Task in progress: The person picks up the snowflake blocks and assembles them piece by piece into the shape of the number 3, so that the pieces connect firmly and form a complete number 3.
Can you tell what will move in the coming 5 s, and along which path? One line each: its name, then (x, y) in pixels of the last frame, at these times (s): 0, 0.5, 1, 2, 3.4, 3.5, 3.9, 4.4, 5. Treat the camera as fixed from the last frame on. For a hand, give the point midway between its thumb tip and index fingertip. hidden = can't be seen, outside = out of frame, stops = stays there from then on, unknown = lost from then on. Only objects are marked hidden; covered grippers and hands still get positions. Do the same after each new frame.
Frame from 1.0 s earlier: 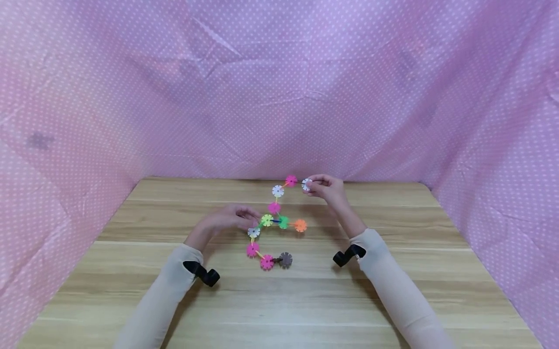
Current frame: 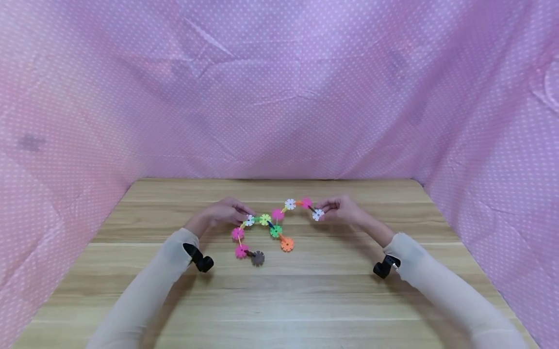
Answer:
left hand: (249, 219) (251, 215) (252, 212) (237, 230) (254, 204) (254, 204) (244, 210) (242, 227) (249, 222)
right hand: (317, 216) (320, 233) (319, 236) (314, 221) (319, 245) (319, 245) (320, 238) (315, 228) (313, 232)

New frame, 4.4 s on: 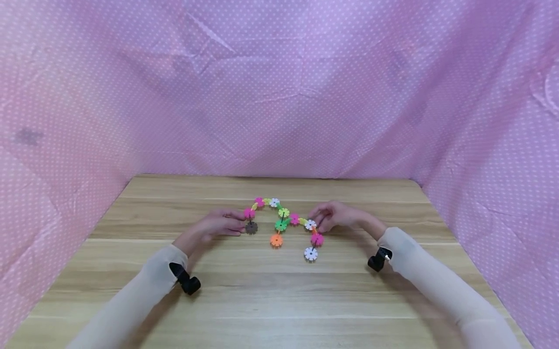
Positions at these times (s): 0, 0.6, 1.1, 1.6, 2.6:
left hand: (241, 224) (248, 219) (261, 210) stops
right hand: (314, 227) (311, 230) (313, 239) (310, 246) (305, 249)

